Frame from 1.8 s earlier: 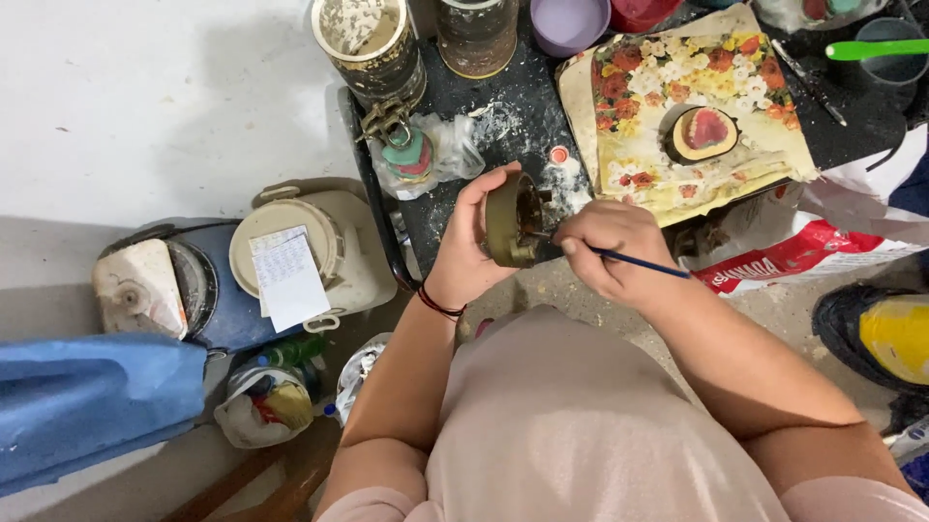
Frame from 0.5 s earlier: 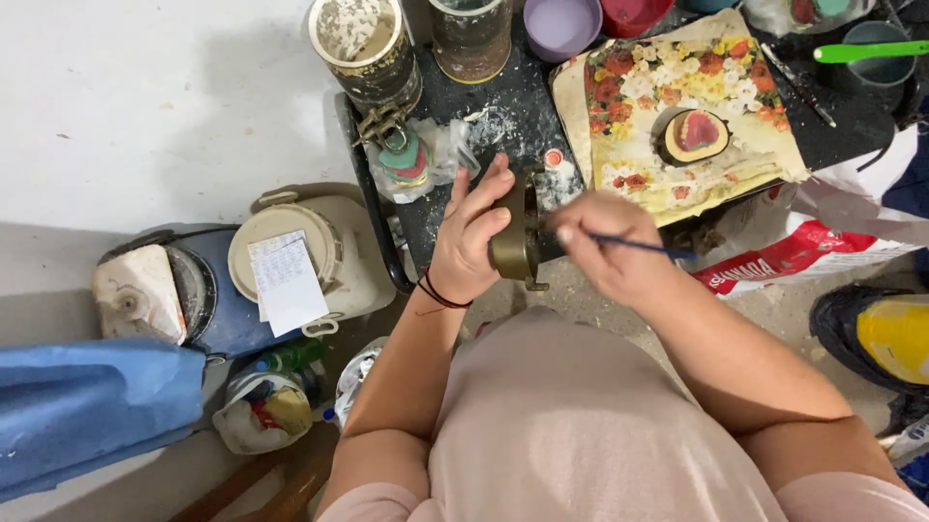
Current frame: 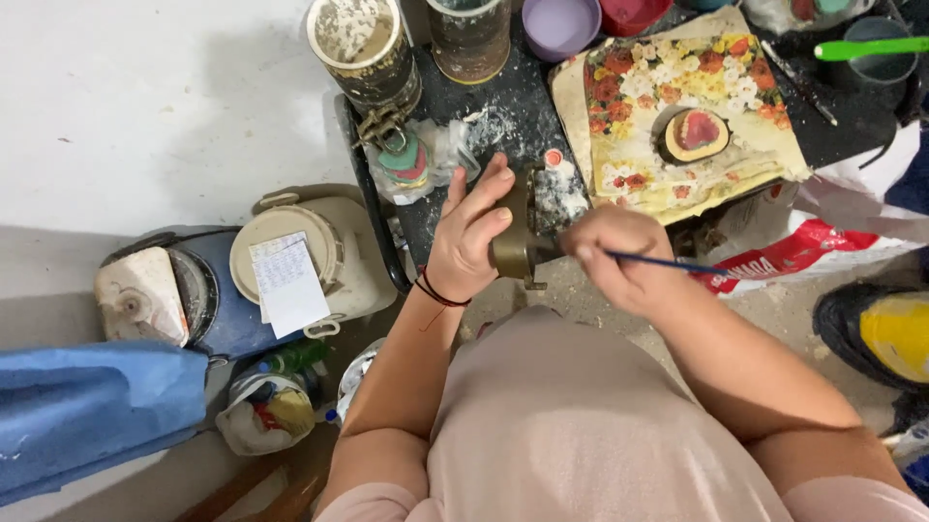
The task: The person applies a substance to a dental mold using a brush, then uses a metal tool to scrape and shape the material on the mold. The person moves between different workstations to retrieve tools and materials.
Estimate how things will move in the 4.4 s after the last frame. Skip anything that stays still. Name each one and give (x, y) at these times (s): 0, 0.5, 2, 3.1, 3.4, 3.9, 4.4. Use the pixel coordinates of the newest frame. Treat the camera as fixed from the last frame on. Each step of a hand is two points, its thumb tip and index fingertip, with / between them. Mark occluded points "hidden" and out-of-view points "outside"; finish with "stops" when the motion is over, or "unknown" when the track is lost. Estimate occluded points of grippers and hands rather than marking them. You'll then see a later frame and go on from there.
brass flask ring: (515, 228) (547, 241) (486, 223) (507, 222) (511, 226) (514, 239) (516, 238)
blue-handled paintbrush: (639, 258) (594, 248) (614, 187) (622, 260) (625, 251) (616, 275) (645, 274)
left hand: (537, 225)/(518, 208) (540, 229)/(560, 228) (490, 263)/(476, 195) (524, 283)/(498, 180) (524, 293)/(486, 177) (541, 295)/(502, 195) (540, 284)/(500, 203)
right hand: (577, 247)/(570, 256) (555, 282)/(562, 209) (604, 176)/(588, 183) (568, 240)/(557, 240) (576, 232)/(564, 240) (565, 253)/(563, 267) (594, 254)/(580, 259)

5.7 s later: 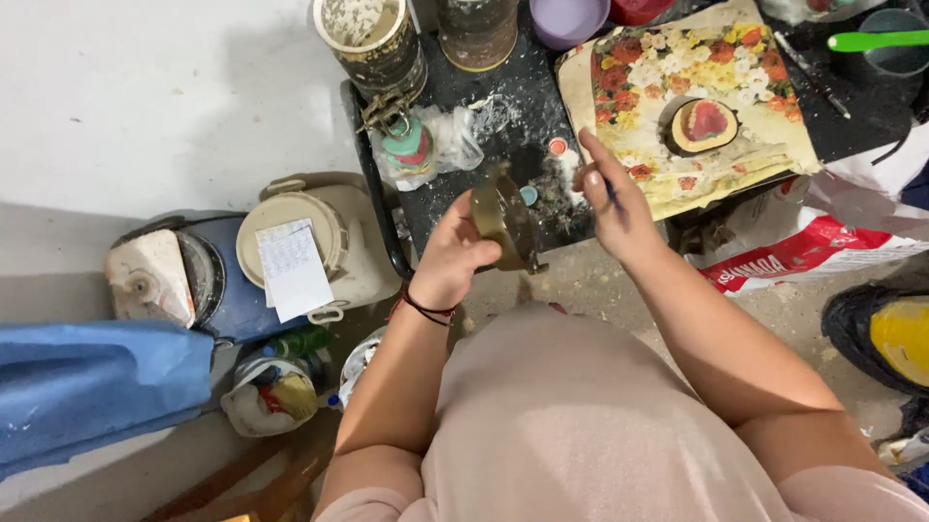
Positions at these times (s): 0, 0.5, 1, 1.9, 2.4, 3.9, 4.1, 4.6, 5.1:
brass flask ring: (505, 222) (484, 223) (487, 222) (501, 219) (504, 225) (657, 157) (717, 124) (701, 126) (715, 124)
blue-handled paintbrush: (605, 183) (574, 193) (620, 184) (622, 229) (609, 259) (763, 337) (807, 335) (917, 273) (906, 242)
left hand: (506, 253)/(495, 200) (475, 230)/(482, 203) (467, 222)/(489, 198) (482, 219)/(495, 190) (504, 256)/(494, 178) (650, 192)/(679, 114) (709, 160)/(729, 86) (706, 152)/(697, 97) (712, 143)/(718, 93)
right hand: (591, 175)/(583, 138) (555, 190)/(553, 192) (605, 172)/(581, 176) (577, 206)/(559, 212) (562, 240)/(546, 245) (748, 311)/(738, 299) (792, 311)/(777, 298) (898, 256)/(879, 244) (888, 226)/(863, 217)

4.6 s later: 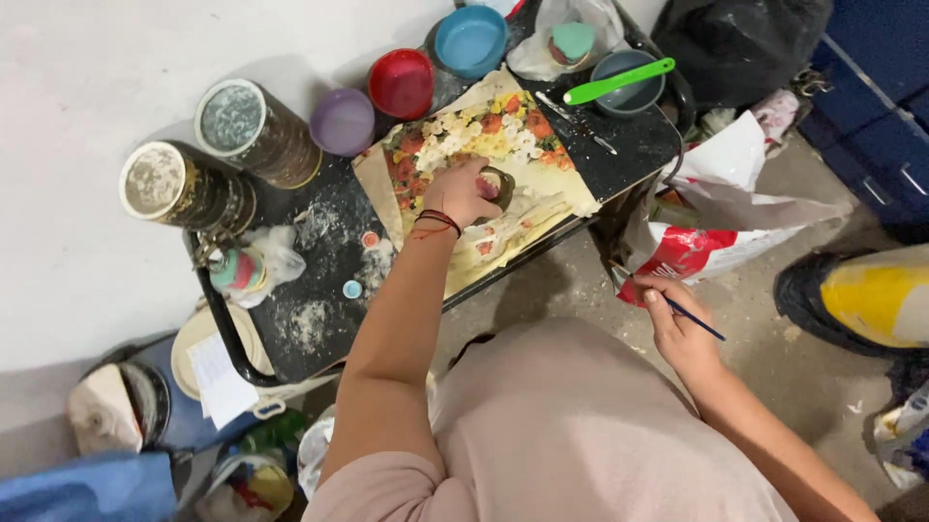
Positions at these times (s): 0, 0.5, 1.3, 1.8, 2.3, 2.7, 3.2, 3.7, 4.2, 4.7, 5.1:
brass flask ring: (492, 190) (493, 190) (347, 198) hidden hidden hidden hidden hidden hidden hidden hidden
blue-handled paintbrush: (669, 302) (653, 274) (599, 239) (623, 275) (864, 370) outside outside outside outside outside outside
flask mold with pink upper denture: (489, 187) (492, 189) (347, 199) hidden hidden hidden hidden hidden hidden hidden hidden
left hand: (498, 214)/(486, 163) (495, 207)/(489, 163) (355, 224)/(331, 174) (363, 216)/(332, 161) (688, 245)/(705, 209) outside outside outside outside outside outside
right hand: (650, 289)/(635, 279) (634, 262)/(617, 256) (575, 227)/(567, 225) (593, 255)/(590, 245) (842, 335)/(836, 321) outside outside outside outside outside outside

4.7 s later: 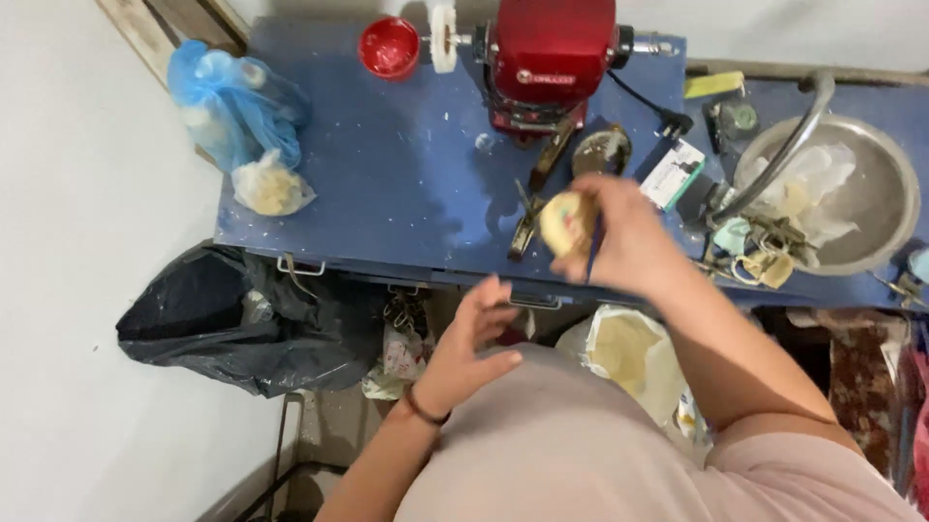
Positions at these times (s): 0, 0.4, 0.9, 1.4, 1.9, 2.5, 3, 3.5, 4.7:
blue-handled paintbrush: (592, 254) (610, 250) (631, 178) (629, 180) (584, 307) (507, 520) outside outside hidden
flask mold with U-shaped lower denture: (568, 223) (461, 306) (420, 320) (417, 324) (376, 420) outside outside outside outside
brass flask ring: (599, 155) (599, 155) (599, 155) (599, 155) (595, 158) (457, 438) outside outside outside
left hand: (523, 356)/(496, 280) (380, 322)/(454, 261) (366, 346)/(412, 289) (346, 351)/(407, 283) (307, 468)/(359, 366) outside outside outside outside
right hand: (555, 270)/(575, 188) (564, 252)/(552, 205) (622, 178)/(618, 181) (613, 168)/(605, 160) (600, 180)/(616, 181) (471, 483)/(477, 477) outside outside outside

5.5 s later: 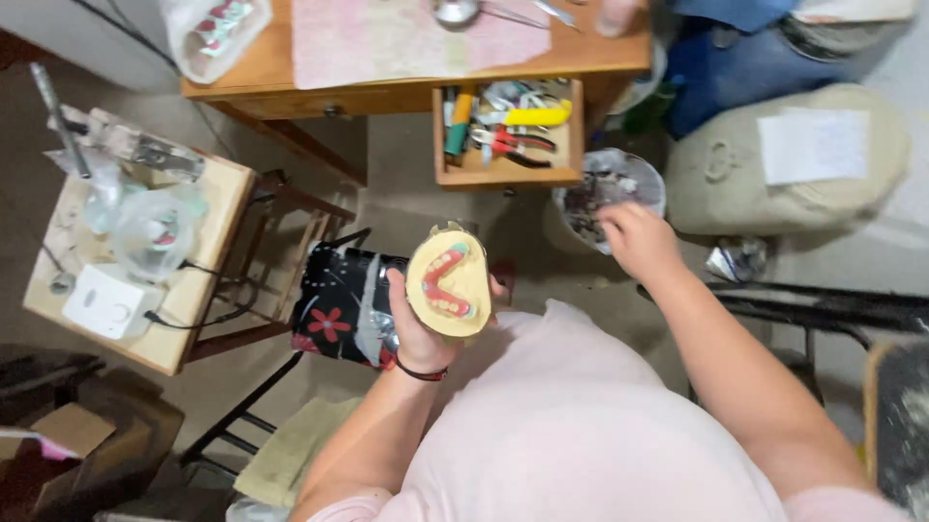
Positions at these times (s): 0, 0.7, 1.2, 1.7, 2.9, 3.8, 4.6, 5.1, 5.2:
flask mold with U-shaped lower denture: (449, 283) (409, 154) (641, 272) outside outside outside outside outside outside
yellow utility knife: (531, 116) (558, 129) (763, 336) outside outside outside outside outside outside
left hand: (382, 271)/(476, 255) (354, 130)/(433, 114) (624, 201)/(663, 254) outside outside outside outside outside outside
right hand: (606, 223)/(600, 217) (535, 135)/(540, 118) (751, 310)/(766, 269) outside outside outside outside outside outside

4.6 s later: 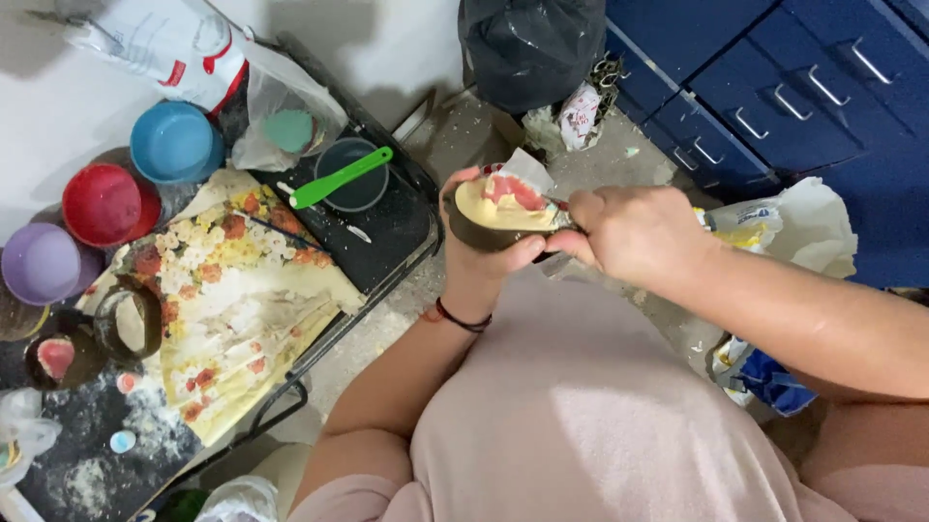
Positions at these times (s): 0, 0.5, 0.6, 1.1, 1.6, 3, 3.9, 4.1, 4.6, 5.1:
flask mold with U-shaped lower denture: (504, 209) (501, 216) (503, 215) (508, 215) (518, 221) (528, 235) (516, 230) (519, 233) (522, 232) (529, 253)
yellow utility knife: (566, 218) (563, 214) (564, 215) (570, 224) (571, 224) (584, 238) (581, 231) (575, 233) (573, 238) (591, 189)
left hand: (545, 249)/(488, 175) (530, 254)/(472, 175) (530, 255)/(470, 176) (552, 255)/(477, 182) (563, 262)/(485, 190) (537, 267)/(521, 193) (525, 250)/(522, 198) (527, 259)/(507, 195) (544, 251)/(514, 189) (556, 281)/(517, 236)
right hand: (553, 243)/(585, 218) (541, 261)/(598, 216) (545, 257)/(597, 218) (554, 249)/(596, 224) (560, 251)/(599, 230) (568, 291)/(602, 228) (561, 266)/(612, 227) (558, 275)/(605, 229) (571, 264)/(598, 232) (555, 246)/(591, 192)

